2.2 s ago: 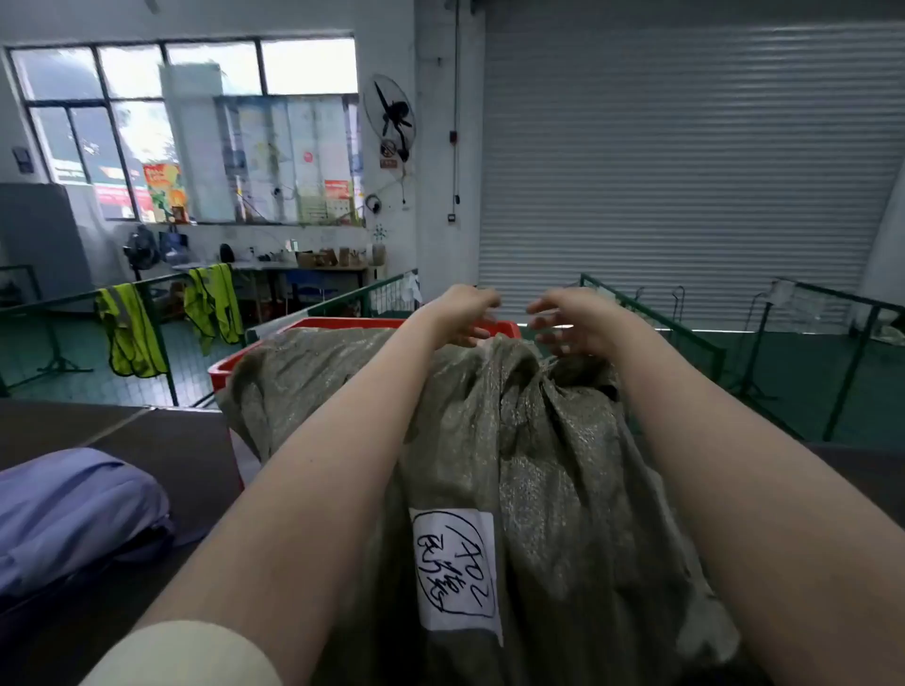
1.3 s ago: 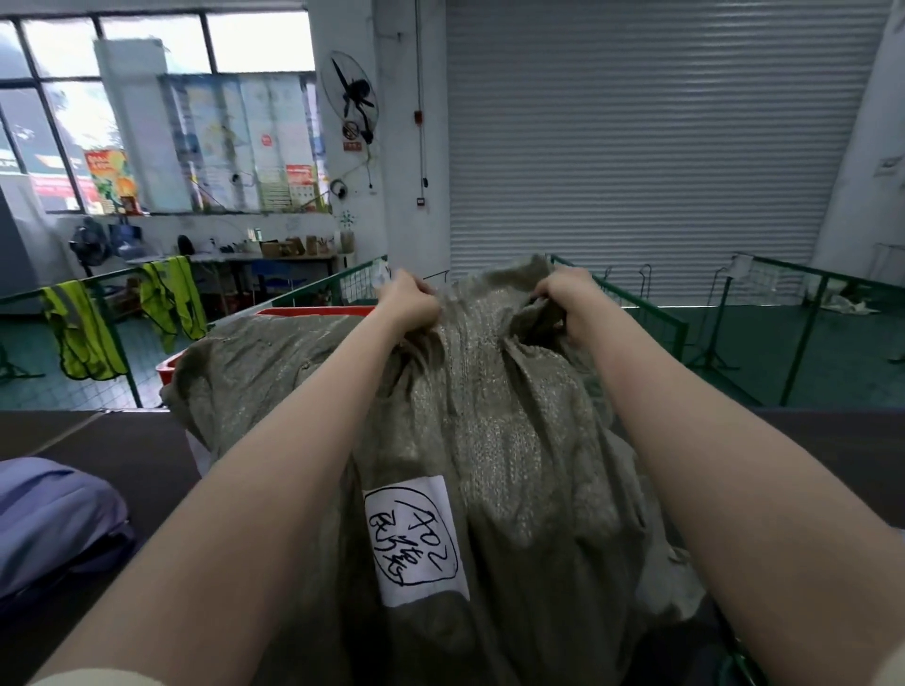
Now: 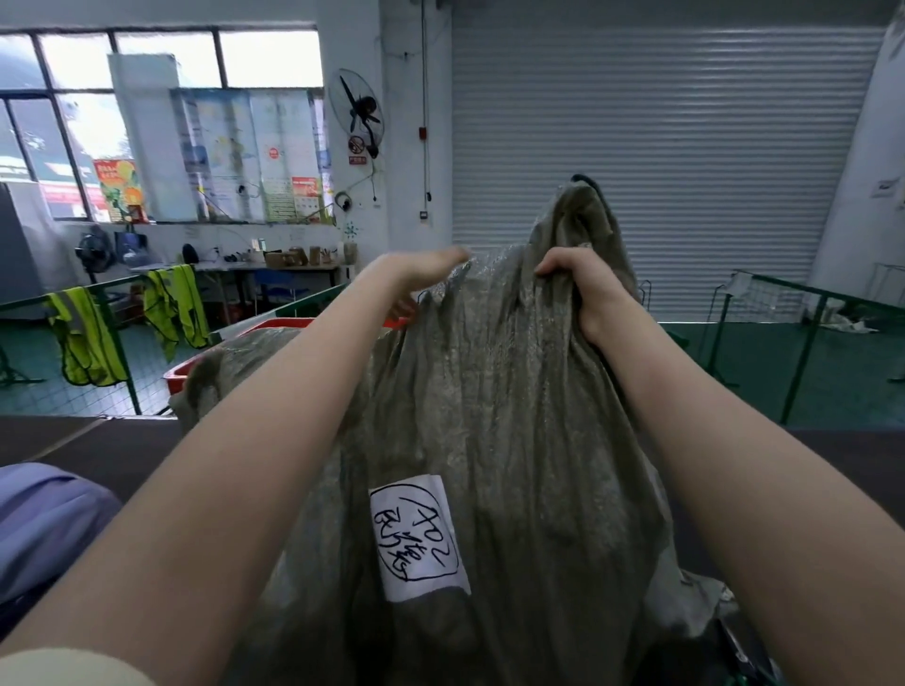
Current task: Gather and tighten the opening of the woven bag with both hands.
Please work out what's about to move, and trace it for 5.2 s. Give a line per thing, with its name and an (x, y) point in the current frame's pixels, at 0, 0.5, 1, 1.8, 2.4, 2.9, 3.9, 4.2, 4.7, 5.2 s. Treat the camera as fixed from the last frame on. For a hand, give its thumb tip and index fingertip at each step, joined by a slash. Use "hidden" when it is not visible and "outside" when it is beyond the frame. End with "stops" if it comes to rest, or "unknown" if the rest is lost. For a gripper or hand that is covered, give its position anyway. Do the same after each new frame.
grey-green woven bag: (481, 467) (479, 462) (460, 442) (482, 450) (462, 456) (466, 441) (466, 445) (477, 459) (473, 475) (420, 493)
left hand: (473, 247)/(436, 277) (463, 239)/(461, 243) (461, 182)/(468, 220) (484, 199)/(487, 217) (430, 226)/(407, 272) (448, 178)/(453, 183) (478, 312)/(452, 315) (471, 305)/(475, 318) (473, 305)/(477, 299) (447, 302)/(438, 279)
right hand: (534, 275)/(527, 278) (499, 277)/(492, 297) (484, 281)/(470, 268) (477, 290)/(456, 303) (484, 288)/(470, 282) (477, 276)/(465, 277) (442, 263)/(430, 261) (444, 262)/(430, 269) (435, 354)/(435, 356) (396, 332)/(425, 309)

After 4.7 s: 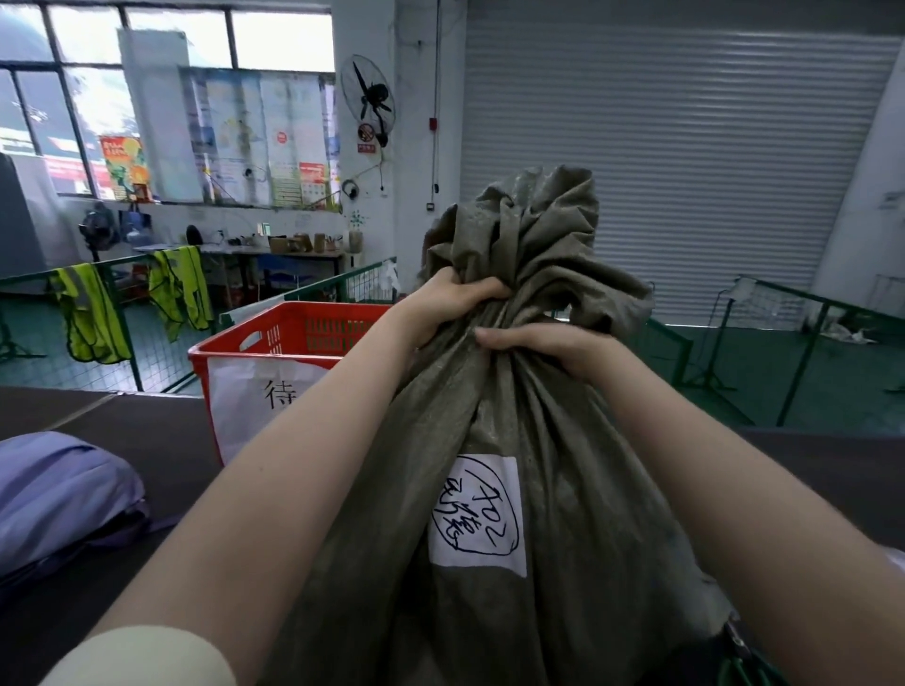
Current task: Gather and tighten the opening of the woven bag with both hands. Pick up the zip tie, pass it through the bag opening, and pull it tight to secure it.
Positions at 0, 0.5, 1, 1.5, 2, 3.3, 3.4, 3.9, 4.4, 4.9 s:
grey-green woven bag: (502, 453) (450, 468) (466, 502) (503, 524) (491, 555) (404, 567) (397, 564) (393, 563) (427, 556) (511, 584)
left hand: (505, 292)/(508, 286) (482, 288)/(471, 265) (524, 415)/(427, 343) (486, 388)/(462, 369) (428, 383)/(427, 361) (588, 608)/(529, 537) (561, 587)/(522, 540) (528, 591)/(513, 550) (615, 585)/(585, 506) outside
right hand: (469, 336)/(466, 340) (430, 314)/(454, 294) (450, 308)/(435, 332) (465, 326)/(453, 349) (438, 333)/(430, 362) (563, 547)/(553, 553) (580, 556)/(566, 555) (615, 524)/(621, 518) (643, 605)/(655, 610) outside

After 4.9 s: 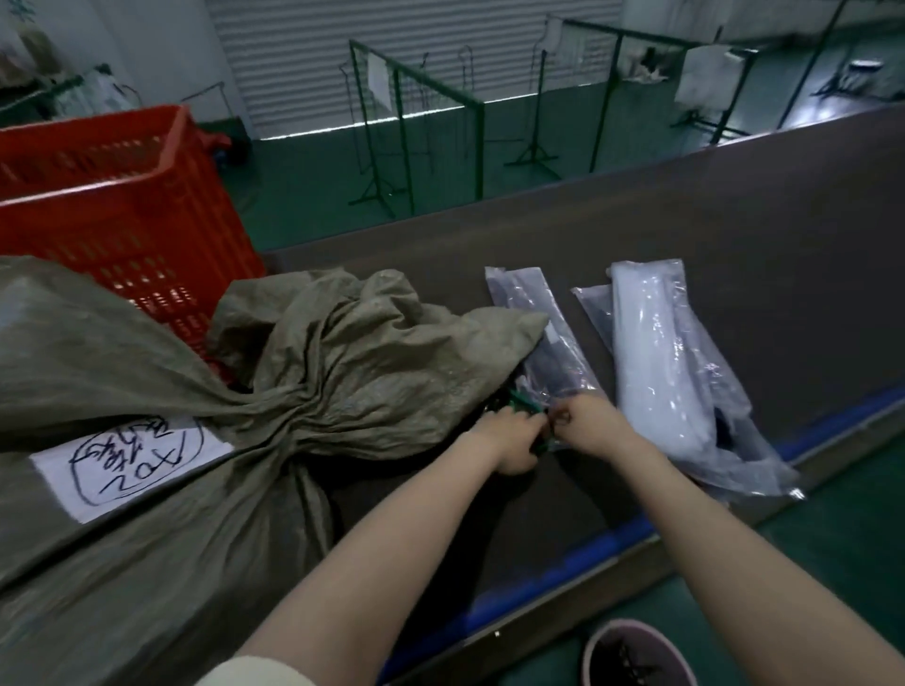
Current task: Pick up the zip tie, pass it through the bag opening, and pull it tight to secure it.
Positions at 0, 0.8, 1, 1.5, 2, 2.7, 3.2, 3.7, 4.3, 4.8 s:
grey-green woven bag: (184, 453) (184, 453) (184, 453) (184, 453) (32, 513) (29, 513) (33, 507) (24, 528) stops
black zip tie: hidden (541, 420) (535, 452) (450, 506) (406, 605) (379, 539) (370, 503) (340, 481) (271, 386) (298, 396)
left hand: (532, 456)/(537, 422) (534, 430)/(550, 452) (539, 432)/(535, 439) (441, 508)/(438, 520) (349, 474)/(314, 356) (309, 395)/(292, 369) (294, 366)/(289, 384) (269, 336)/(275, 348) (261, 324)/(268, 354) (312, 361)/(292, 383)
right hand: (552, 429)/(553, 430) (540, 422)/(553, 446) (517, 468)/(534, 480) (460, 464)/(461, 472) (383, 570)/(389, 587) (315, 430)/(312, 436) (327, 433)/(327, 422) (349, 490)/(344, 503) (281, 411)/(285, 403) (306, 390)/(313, 387)

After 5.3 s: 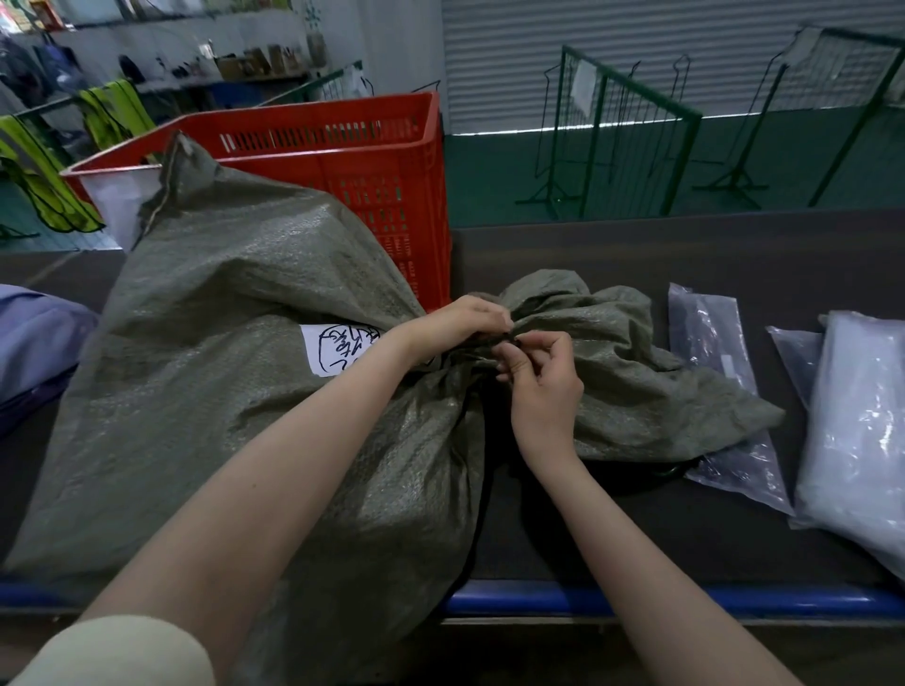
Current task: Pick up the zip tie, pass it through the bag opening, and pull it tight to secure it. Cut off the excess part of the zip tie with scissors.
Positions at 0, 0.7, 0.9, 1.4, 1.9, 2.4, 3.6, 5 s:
grey-green woven bag: (290, 375) (290, 375) (290, 375) (290, 375) (290, 375) (290, 375) (343, 351) (310, 362)
black zip tie: (498, 344) (505, 343) (503, 344) (477, 350) (470, 341) (478, 350) (480, 351) (469, 346)
green-handled scissors: (678, 436) (678, 436) (678, 436) (678, 436) (678, 436) (678, 436) (678, 436) (605, 381)
left hand: (507, 324)/(501, 339) (505, 330)/(514, 340) (501, 343)/(511, 339) (459, 336)/(471, 333) (466, 345)/(475, 338) (472, 349)/(472, 342) (574, 387)/(593, 422) (452, 350)/(489, 352)
right hand: (504, 340)/(518, 341) (498, 352)/(489, 351) (510, 332)/(503, 358) (509, 358)/(520, 375) (480, 337)/(482, 372) (472, 337)/(479, 352) (621, 405)/(608, 397) (571, 411)/(584, 389)

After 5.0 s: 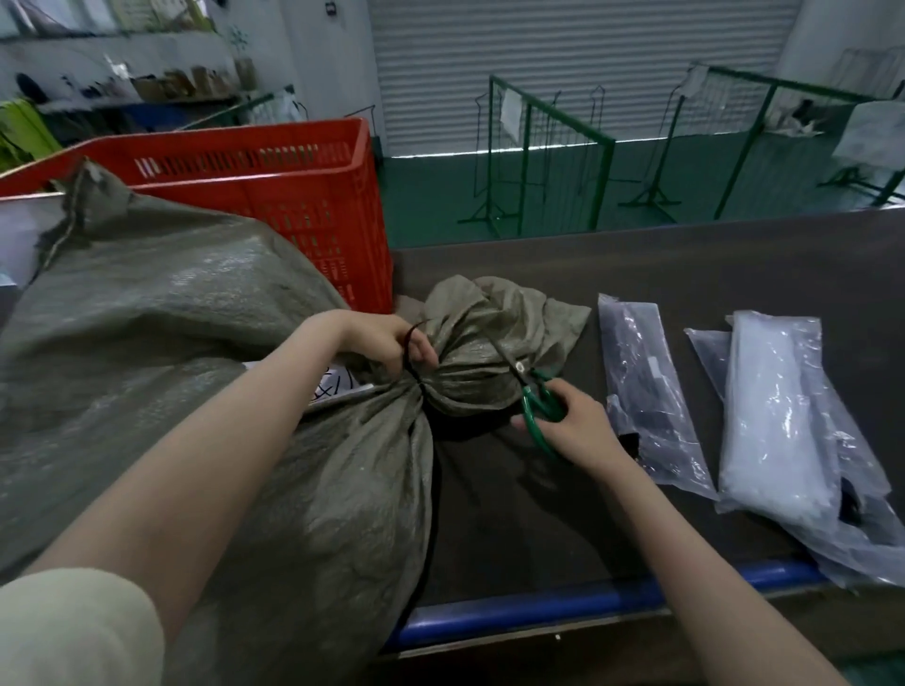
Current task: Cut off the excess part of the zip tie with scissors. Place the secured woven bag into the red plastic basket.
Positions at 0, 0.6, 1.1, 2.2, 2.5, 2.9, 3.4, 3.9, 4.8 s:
grey-green woven bag: (240, 396) (271, 387) (271, 387) (271, 387) (271, 387) (271, 387) (271, 387) (229, 400) (208, 328)
black zip tie: (412, 366) (416, 351) (420, 353) (412, 375) (412, 375) (412, 375) (412, 375) (412, 375) (191, 153)
green-handled scissors: (533, 393) (483, 372) (474, 371) (617, 436) (610, 453) (610, 463) (610, 463) (610, 463) hidden
black zip tie tail piece: hidden hidden hidden (606, 403) (572, 467) (589, 498) (570, 493) (558, 449) hidden
left hand: (393, 372)/(430, 371) (416, 331)/(406, 330) (424, 334)/(430, 332) (520, 410)/(522, 407) (551, 436)/(554, 439) (565, 424)/(564, 424) (563, 396)/(553, 388) (394, 376)/(372, 358) (101, 109)/(110, 140)
right hand: (512, 423)/(523, 401) (462, 401)/(486, 357) (450, 390)/(493, 368) (609, 432)/(625, 452) (597, 472)/(622, 476) (584, 438)/(580, 454) (560, 483)/(562, 486) (422, 426)/(421, 452) (171, 238)/(240, 232)

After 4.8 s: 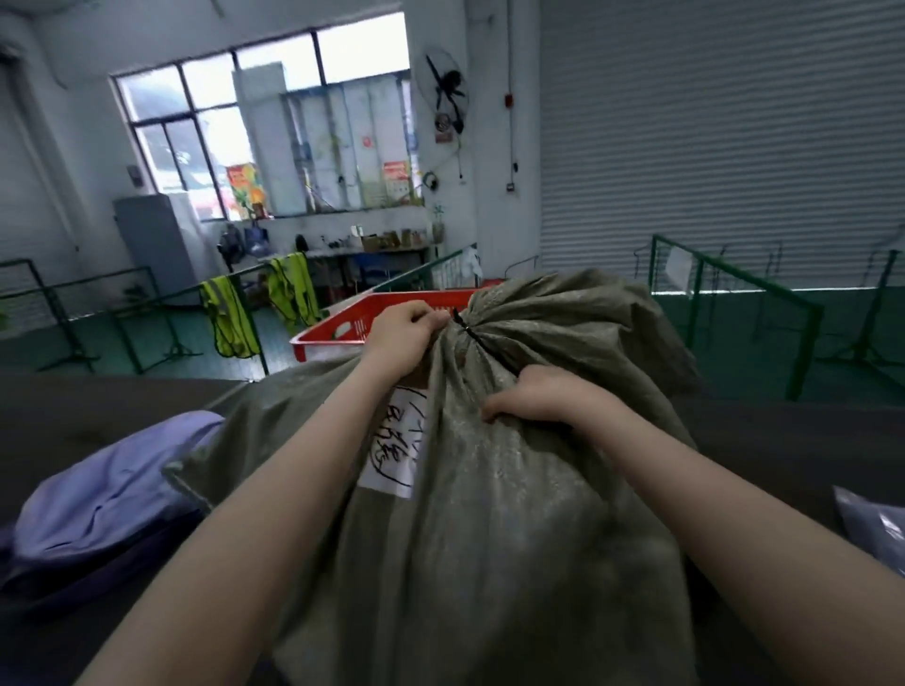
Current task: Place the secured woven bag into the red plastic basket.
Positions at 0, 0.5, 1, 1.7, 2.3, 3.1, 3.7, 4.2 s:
grey-green woven bag: (474, 474) (481, 354) (446, 258) (435, 176) (449, 215) (457, 304) (478, 313) (476, 300)
black zip tie: (464, 325) (436, 163) (437, 39) outside (434, 104) (443, 264) (466, 302) (460, 305)
left hand: (446, 310)/(444, 329) (401, 138)/(405, 179) (434, 119)/(415, 52) (384, 8)/outside (405, 145)/(413, 128) (423, 279)/(425, 265) (452, 319)/(452, 304) (435, 324)/(431, 301)
right hand: (477, 405)/(508, 397) (493, 186)/(492, 198) (530, 31)/(518, 35) outside (490, 100)/(479, 90) (474, 260)/(467, 255) (491, 306)/(496, 312) (480, 316)/(493, 304)

